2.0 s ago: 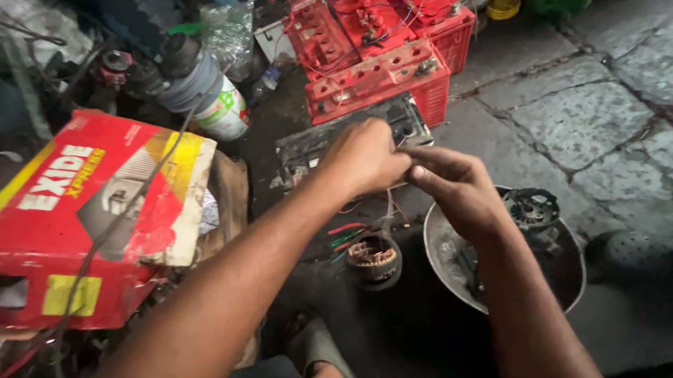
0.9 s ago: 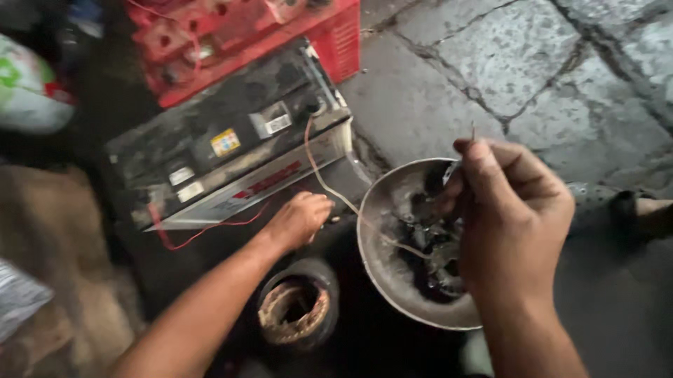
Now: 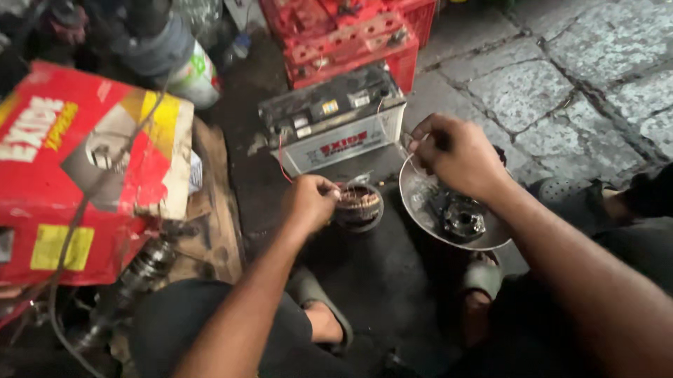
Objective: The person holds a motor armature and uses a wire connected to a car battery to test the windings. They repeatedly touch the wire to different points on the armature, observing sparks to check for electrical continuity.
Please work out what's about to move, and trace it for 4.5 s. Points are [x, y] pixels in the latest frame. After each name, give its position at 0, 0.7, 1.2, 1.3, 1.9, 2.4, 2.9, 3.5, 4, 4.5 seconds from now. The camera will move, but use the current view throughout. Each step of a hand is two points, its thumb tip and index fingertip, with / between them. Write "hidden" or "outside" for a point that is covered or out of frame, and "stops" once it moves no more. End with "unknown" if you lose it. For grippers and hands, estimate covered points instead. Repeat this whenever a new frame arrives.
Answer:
thin white wire: [401, 150] [382, 156] [382, 156] [383, 157] [386, 159] [386, 160] [386, 160] [380, 164] [381, 163] [377, 181]
thin red wire: [284, 172] [294, 180] stops
left hand: [335, 192]/[334, 192] [348, 205]/[345, 204] [354, 203]/[355, 204] stops
right hand: [415, 147]/[415, 145] [388, 184]/[389, 181] [385, 190]/[386, 186] [387, 191]/[385, 186] [384, 199]/[385, 196] [392, 191]/[394, 188] [387, 200]/[387, 194] [385, 201]/[385, 196] [386, 200]/[388, 194] [398, 188]/[398, 186]

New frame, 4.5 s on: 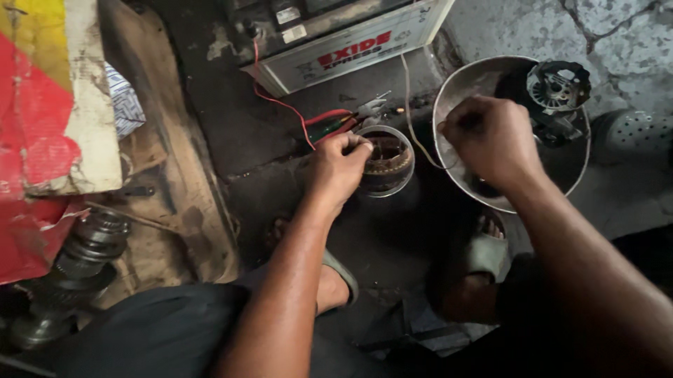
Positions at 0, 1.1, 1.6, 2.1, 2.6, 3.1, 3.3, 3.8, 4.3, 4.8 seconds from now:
thin white wire: [408, 118] [432, 88] [432, 88] [430, 89] [421, 91] [428, 89] [430, 89] [431, 89] [434, 87] [427, 87]
right hand: [440, 133]/[440, 128] [411, 153]/[408, 147] [411, 153]/[406, 146] [423, 150]/[421, 140] [407, 155]/[406, 149] [406, 155]/[405, 149] [406, 156]/[405, 149] [407, 153]/[406, 149] [407, 150]/[408, 145] [417, 142]/[416, 137]

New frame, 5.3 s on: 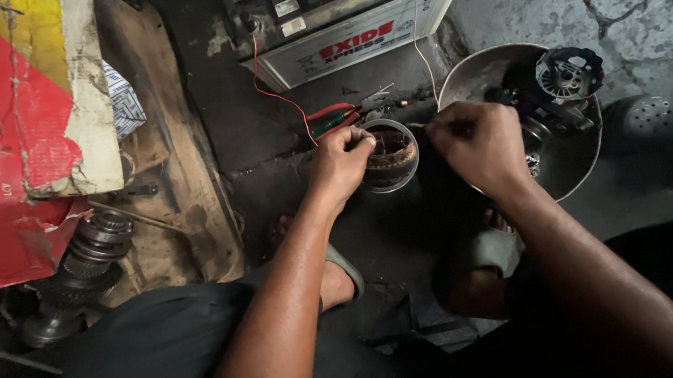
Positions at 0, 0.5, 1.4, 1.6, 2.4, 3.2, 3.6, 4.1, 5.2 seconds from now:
thin white wire: [432, 78] [425, 77] [426, 71] [428, 71] [428, 73] [424, 72] [424, 72] [424, 68] [444, 86]
left hand: [371, 140]/[372, 143] [371, 139]/[373, 144] [365, 136]/[356, 126] [360, 135]/[346, 117] [356, 138]/[350, 128] [354, 135]/[353, 130] [368, 146]/[355, 139] [372, 138]/[356, 111] [393, 120]/[390, 130]
right hand: [435, 133]/[434, 124] [409, 148]/[408, 139] [433, 116]/[439, 114] [434, 114]/[440, 112] [435, 116]/[440, 114] [428, 121]/[434, 116] [429, 121]/[434, 120] [435, 113]/[440, 114] [480, 81]/[483, 95]

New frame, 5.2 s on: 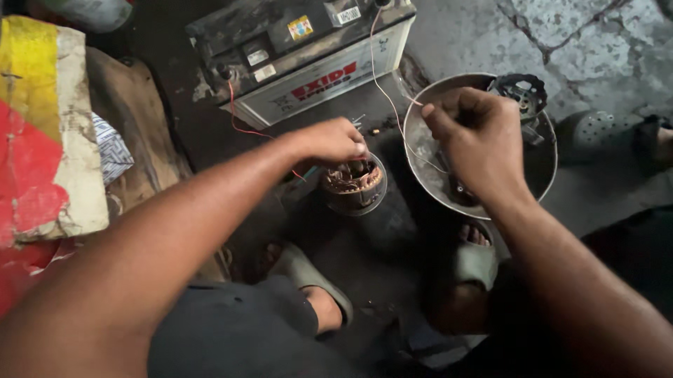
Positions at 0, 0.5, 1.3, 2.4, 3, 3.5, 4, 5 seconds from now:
thin white wire: [397, 116] [393, 120] [386, 106] stops
left hand: [364, 148]/[364, 157] [353, 159]/[364, 161] [374, 159]/[371, 162] [376, 157]/[376, 154] [376, 156]/[377, 155] [377, 157]/[377, 155] [376, 157]/[376, 155] [375, 158]/[371, 155]
right hand: [426, 110]/[432, 121] [422, 117]/[430, 129] [407, 158]/[404, 156] [360, 184]/[366, 180] [359, 181]/[364, 175] [356, 182]/[370, 181] [355, 185]/[367, 182] [357, 190]/[367, 183]

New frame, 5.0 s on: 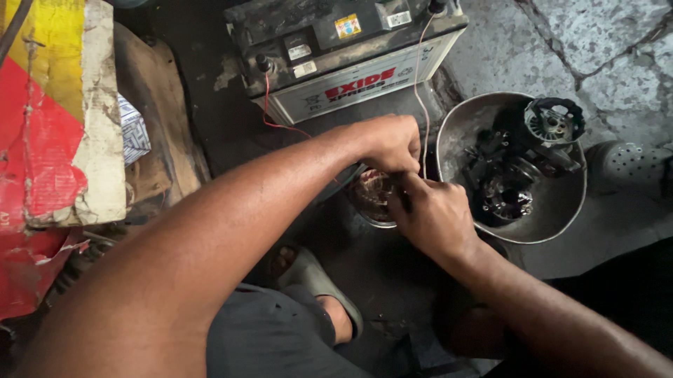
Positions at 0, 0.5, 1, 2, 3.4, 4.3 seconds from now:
thin white wire: [427, 120] hidden hidden [396, 124] [390, 118] [391, 126]
thin red wire: [290, 128] hidden hidden [268, 137] [267, 137] [265, 131]

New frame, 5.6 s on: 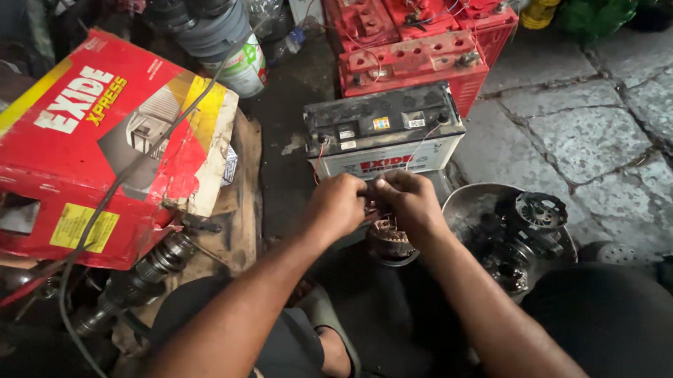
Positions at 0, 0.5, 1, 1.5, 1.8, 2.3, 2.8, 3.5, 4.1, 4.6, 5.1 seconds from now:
thin white wire: [410, 158] [409, 178] [411, 192] [398, 179] [397, 186] [398, 183] stops
thin red wire: [319, 176] [322, 186] [358, 218] [373, 248] [334, 201] [337, 202] [339, 204] [340, 206] [338, 207] [338, 207] [332, 198]
left hand: [363, 199]/[366, 190] [377, 192]/[373, 194] [353, 183]/[359, 176] [369, 212]/[370, 205] [372, 225]/[376, 219] [382, 233]/[383, 227] [386, 232]/[383, 232] [387, 228]/[384, 230] [387, 229]/[383, 231] [387, 230]/[384, 232] [363, 215]/[364, 207]
right hand: [379, 181]/[373, 184] [378, 216]/[376, 211] [431, 206]/[422, 209] [428, 237]/[423, 243] [426, 234]/[421, 236] [418, 234]/[415, 240] [417, 235]/[416, 238] [424, 240]/[423, 240] [424, 237]/[425, 237] [427, 235]/[426, 237] [427, 232]/[427, 233]

